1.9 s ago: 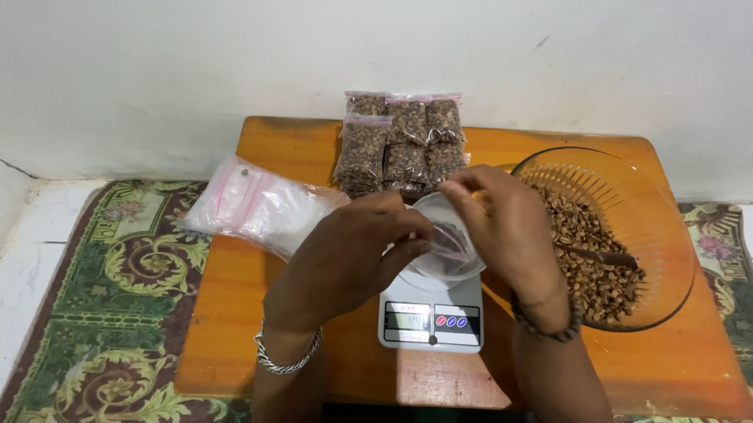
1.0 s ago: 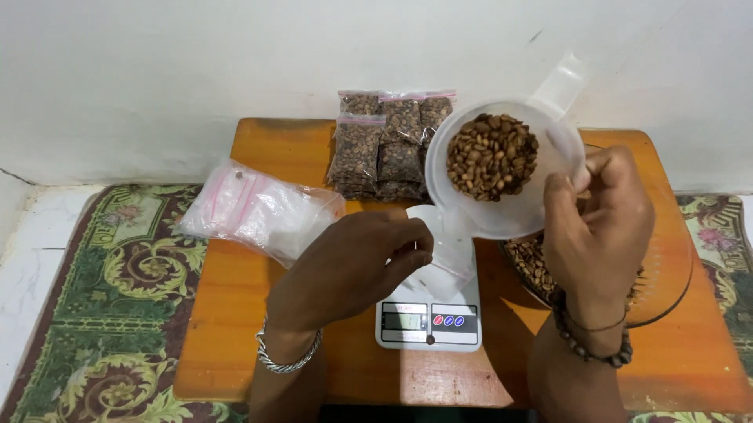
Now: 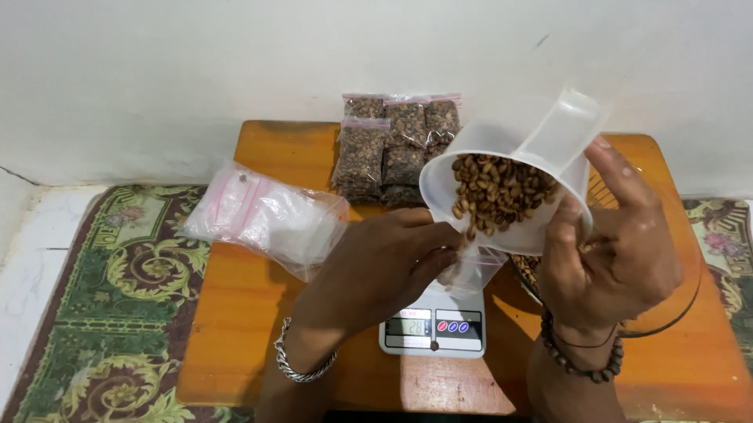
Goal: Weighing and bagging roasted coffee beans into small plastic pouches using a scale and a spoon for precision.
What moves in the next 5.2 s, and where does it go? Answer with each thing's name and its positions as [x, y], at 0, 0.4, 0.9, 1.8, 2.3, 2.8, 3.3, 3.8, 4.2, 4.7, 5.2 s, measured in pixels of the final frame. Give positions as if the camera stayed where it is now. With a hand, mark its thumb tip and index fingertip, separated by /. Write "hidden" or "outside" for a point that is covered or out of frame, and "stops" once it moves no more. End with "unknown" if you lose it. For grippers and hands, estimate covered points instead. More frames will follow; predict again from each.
translucent plastic measuring cup: [512, 186] [517, 179] [517, 174] [513, 169] [515, 166] [432, 197] [423, 210] [427, 268] stops
small clear zip pouch with pink seal: [468, 270] [467, 269] [464, 268] [459, 265] [458, 263] [448, 267] [451, 247] [450, 237] [471, 236] [462, 223] [477, 229]
left hand: [450, 256]/[453, 247] [447, 256]/[448, 253] [448, 254]/[444, 254] [450, 254]/[450, 254] [451, 253]/[446, 254] [434, 273]/[444, 257] [435, 255]/[446, 240] [454, 239]/[449, 233] [451, 219]/[458, 193] [434, 202]/[435, 194] [451, 219]/[450, 208]
right hand: [566, 190]/[583, 237] [581, 193]/[593, 238] [584, 198]/[591, 235] [562, 227]/[579, 258] [559, 230]/[635, 265] [469, 188]/[481, 187] [459, 207]/[457, 180] [480, 229]/[467, 217] [525, 222]/[519, 208] [512, 224]/[508, 199] [533, 216]/[536, 201]

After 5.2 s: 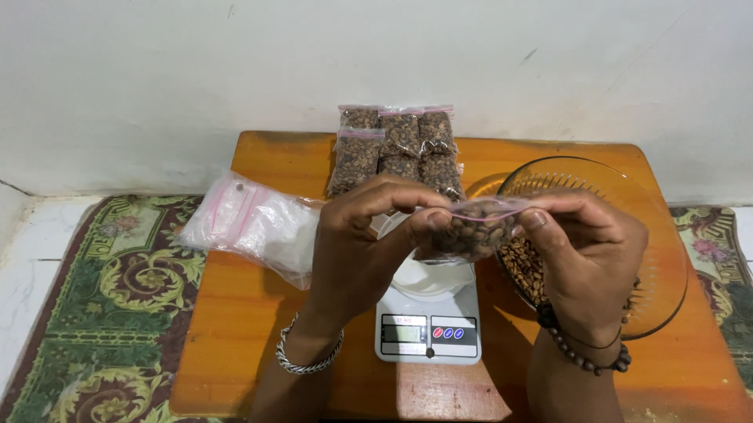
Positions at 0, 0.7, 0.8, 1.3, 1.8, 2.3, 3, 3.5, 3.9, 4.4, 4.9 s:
small clear zip pouch with pink seal: [471, 231] [456, 249] [458, 250] [461, 253] [479, 262] [495, 261] [467, 266] [453, 260] [455, 263] [456, 257] [442, 240]
left hand: [445, 221]/[444, 211] [471, 246]/[468, 228] [474, 250]/[469, 231] [476, 253]/[466, 233] [468, 253]/[460, 233] [460, 256]/[453, 245] [460, 259]/[456, 243] [449, 254]/[462, 236] [457, 249]/[456, 236] [456, 236]/[447, 229] [429, 218]/[422, 211]
right hand: [524, 219]/[527, 205] [487, 243]/[493, 229] [486, 244]/[493, 228] [489, 247]/[492, 231] [511, 241]/[515, 231] [538, 240]/[547, 235] [488, 262]/[489, 245] [465, 260]/[470, 242] [461, 258]/[465, 237] [471, 257]/[478, 240] [495, 233]/[497, 223]

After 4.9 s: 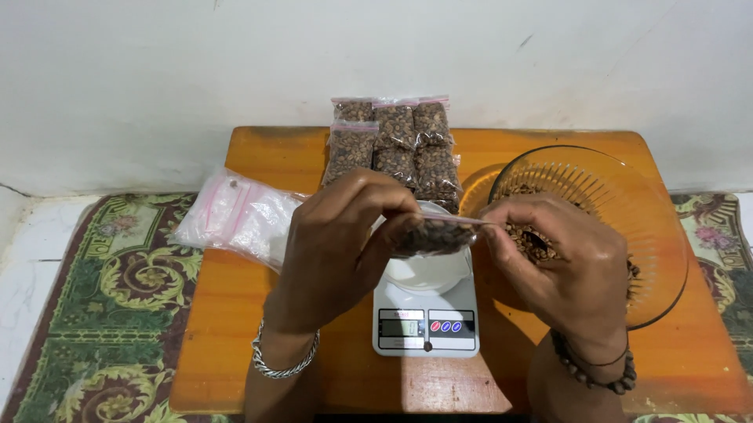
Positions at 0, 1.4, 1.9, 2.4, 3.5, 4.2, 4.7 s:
small clear zip pouch with pink seal: [433, 235] [472, 134] [429, 155] [432, 165] [435, 153] stops
metal spoon: [570, 253] [570, 253] [570, 253] [570, 253] [570, 253] [570, 253] [605, 275]
left hand: [418, 213]/[410, 206] [442, 204]/[423, 146] [388, 189]/[374, 143] [391, 187]/[379, 147] [391, 185]/[379, 149] [400, 189]/[390, 154] [386, 181]/[375, 150]
right hand: [488, 227]/[490, 216] [481, 174]/[485, 135] [437, 171]/[468, 136] [453, 179]/[461, 183] [428, 182]/[441, 189] [612, 247]/[632, 235] [661, 297]/[643, 284]

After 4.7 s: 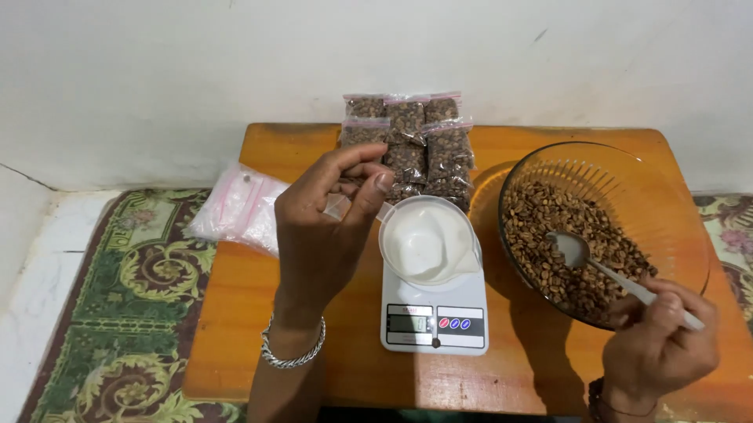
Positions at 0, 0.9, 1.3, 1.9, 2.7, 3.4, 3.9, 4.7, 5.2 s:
metal spoon: [612, 275] [605, 271] [519, 276] [572, 266] [541, 267] [560, 263] [570, 265] [570, 265] [554, 275]
left hand: [390, 181]/[379, 150] [356, 202]/[373, 185] [362, 207]/[385, 196] [365, 205]/[389, 204] [362, 203]/[386, 200] [360, 203]/[385, 199] [369, 213]/[383, 189] [364, 206]/[383, 193] [377, 200]/[395, 209]
right hand: [676, 300]/[658, 286] [699, 297]/[671, 294] [580, 291]/[566, 291] [609, 277]/[578, 283] [622, 303]/[601, 294] [575, 274]/[559, 275] [633, 285]/[605, 281] [599, 292]/[578, 282] [588, 284]/[574, 278]

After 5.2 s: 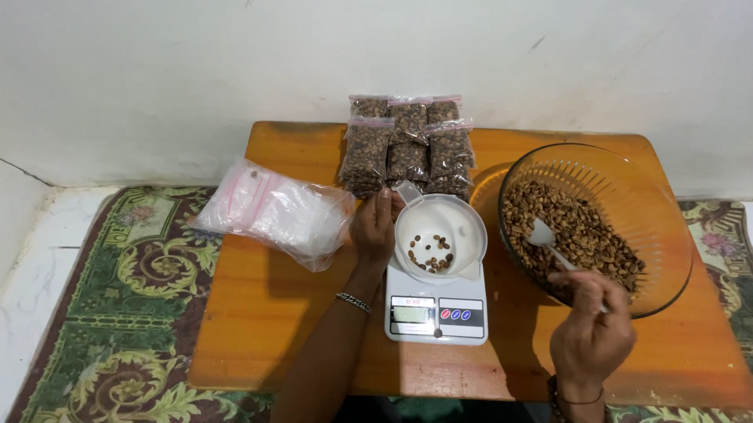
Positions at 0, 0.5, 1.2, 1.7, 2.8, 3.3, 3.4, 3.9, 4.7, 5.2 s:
metal spoon: [565, 262] [557, 266] [597, 254] [566, 262] [536, 263] [556, 266] [564, 264] [525, 274] [566, 261] [570, 263]
right hand: [589, 278]/[575, 273] [609, 321]/[585, 307] [609, 283]/[592, 277] [601, 286]/[575, 283] [568, 309]/[549, 295] [591, 286]/[564, 281] [605, 291]/[578, 283] [578, 323]/[548, 309] [581, 284]/[570, 272] [618, 302]/[588, 289]

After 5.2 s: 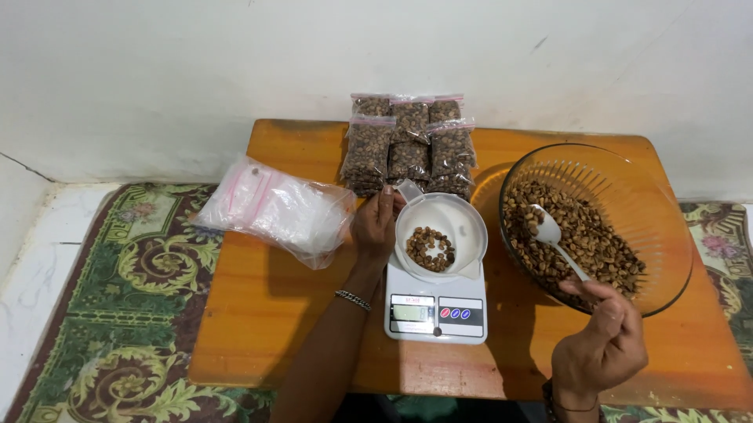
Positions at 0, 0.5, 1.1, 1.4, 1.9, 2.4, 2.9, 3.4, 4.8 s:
metal spoon: [571, 262] [502, 274] [556, 262] [558, 264] [533, 275] [603, 260] [563, 263] [550, 266] [556, 258]
right hand: [619, 301]/[589, 287] [523, 318]/[506, 306] [566, 287]/[549, 283] [592, 293]/[571, 285] [560, 331]/[542, 311] [616, 286]/[598, 279] [592, 294]/[572, 283] [595, 319]/[569, 299] [557, 275]/[560, 265]

